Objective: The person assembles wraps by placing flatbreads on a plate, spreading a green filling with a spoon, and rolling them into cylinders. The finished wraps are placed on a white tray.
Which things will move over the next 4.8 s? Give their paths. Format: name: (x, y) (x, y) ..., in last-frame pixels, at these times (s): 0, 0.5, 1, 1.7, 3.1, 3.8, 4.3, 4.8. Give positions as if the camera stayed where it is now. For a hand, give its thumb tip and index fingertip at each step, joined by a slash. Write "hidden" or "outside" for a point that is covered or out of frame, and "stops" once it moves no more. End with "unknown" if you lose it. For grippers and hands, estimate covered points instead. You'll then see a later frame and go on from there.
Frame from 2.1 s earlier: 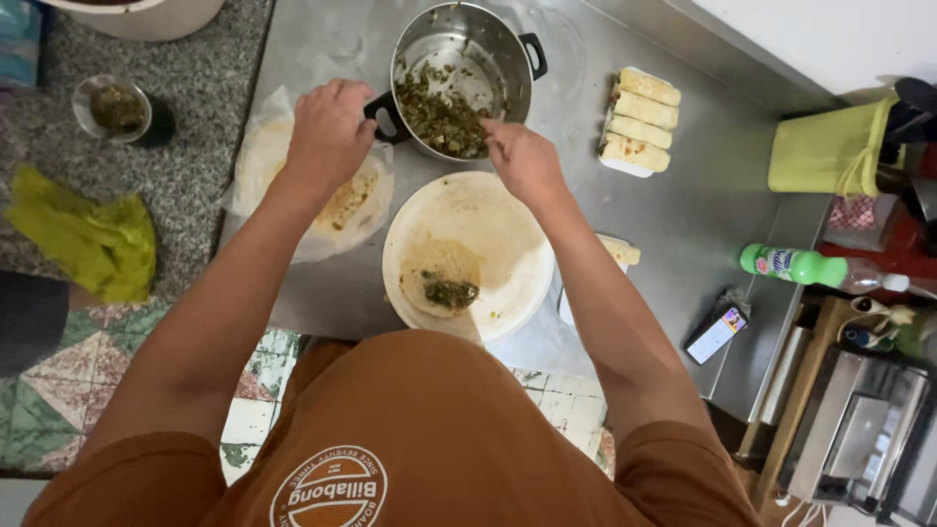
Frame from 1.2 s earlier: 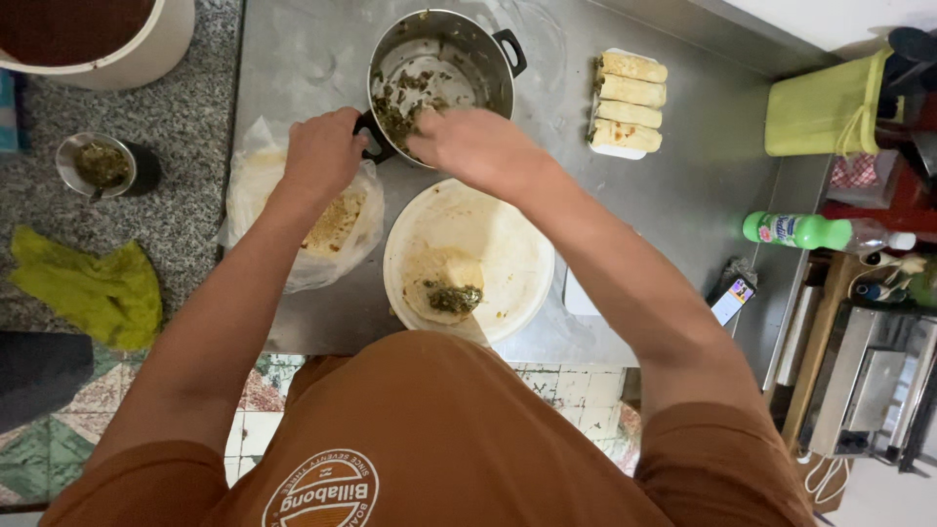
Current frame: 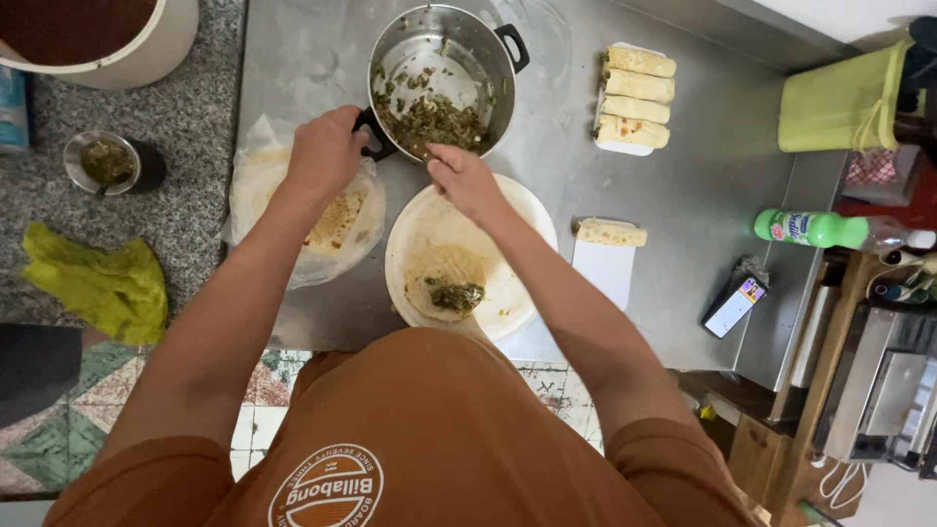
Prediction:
wooden-handled fork: (423, 146) (402, 126) (432, 134) (486, 301) (481, 315) (511, 313) (506, 180) (497, 155)
left hand: (364, 132)/(359, 116) (359, 137)/(353, 114) (313, 168)/(313, 142) (387, 341)/(393, 330) (399, 359)/(401, 349) (402, 349)/(404, 337) (398, 346)/(406, 333) (433, 337)/(436, 334)
right hand: (429, 164)/(425, 152) (426, 162)/(421, 145) (460, 169)/(452, 156) (513, 327)/(504, 306) (508, 346)/(501, 328) (543, 349)/(539, 330) (549, 204)/(534, 203) (510, 195)/(525, 166)

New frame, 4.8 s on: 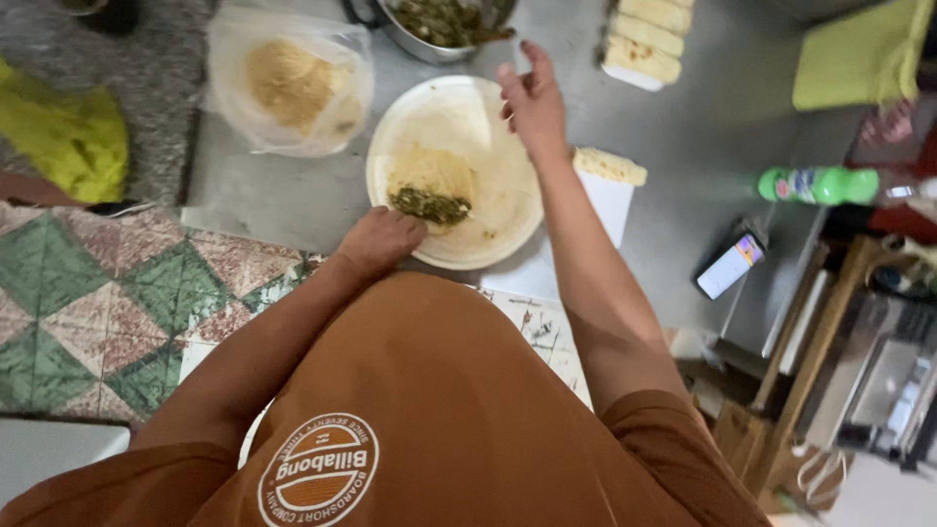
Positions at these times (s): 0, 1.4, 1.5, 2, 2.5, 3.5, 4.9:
left hand: (411, 240)/(414, 236) (419, 192)/(421, 189) (422, 204)/(421, 194) (426, 185)/(416, 183) (425, 191)/(421, 183) (420, 189)/(417, 175) (387, 156)/(398, 144)
right hand: (503, 69)/(523, 44) (451, 199)/(452, 194) (450, 200)/(452, 195) (443, 201)/(446, 186) (443, 192)/(444, 185) (456, 192)/(453, 180) (466, 187)/(463, 174)

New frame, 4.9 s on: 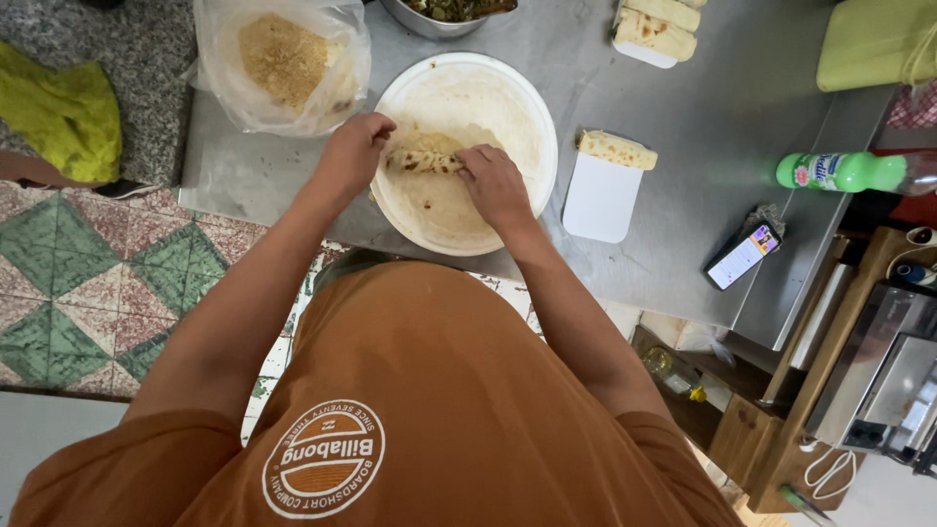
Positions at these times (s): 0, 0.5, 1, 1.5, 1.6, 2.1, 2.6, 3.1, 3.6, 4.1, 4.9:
flatbread wrap with green filling: (427, 155) (436, 154) (429, 150) (429, 151) (429, 152) (439, 150) (458, 150) (460, 154) (453, 150) (450, 159) (488, 154)
left hand: (380, 140)/(392, 127) (424, 174)/(416, 150) (425, 164)/(415, 155) (424, 162)/(414, 151) (424, 161)/(415, 152) (432, 158)/(422, 153) (428, 159)/(441, 142) (455, 167)/(467, 156) (440, 163)/(442, 145) (432, 174)/(439, 152) (464, 156)/(468, 147)
right hand: (461, 172)/(458, 158) (461, 168)/(457, 161) (432, 176)/(438, 159) (438, 172)/(439, 150) (436, 171)/(442, 158) (448, 170)/(448, 152) (488, 149)/(484, 124) (522, 240)/(522, 225) (520, 257)/(519, 244) (503, 230)/(508, 205) (501, 171)/(507, 149)

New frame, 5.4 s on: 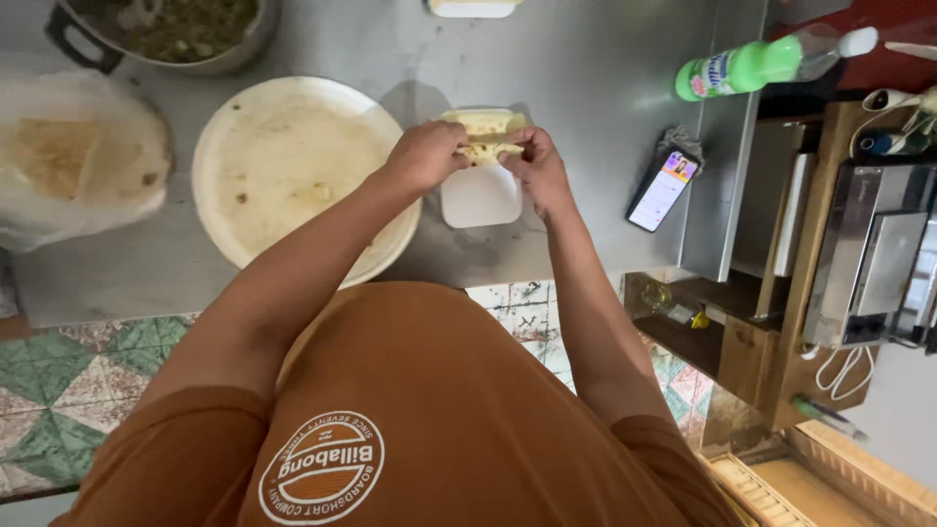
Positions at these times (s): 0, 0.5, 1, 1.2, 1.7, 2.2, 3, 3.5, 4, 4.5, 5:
left hand: (470, 161)/(464, 149) (476, 157)/(469, 146) (430, 142)/(429, 135) (445, 154)/(438, 142) (432, 150)/(434, 137) (439, 173)/(433, 173) (346, 207)/(347, 202) (255, 120)/(247, 108) (199, 109)/(202, 77) (171, 261)/(169, 248) outside
right hand: (501, 157)/(514, 135) (505, 151)/(526, 132) (532, 148)/(541, 129) (538, 147)/(536, 132) (533, 153)/(534, 134) (546, 170)/(547, 156) (501, 215)/(496, 202) (506, 231)/(501, 220) (463, 239)/(459, 228) (398, 239)/(395, 223) (349, 242)/(345, 224)

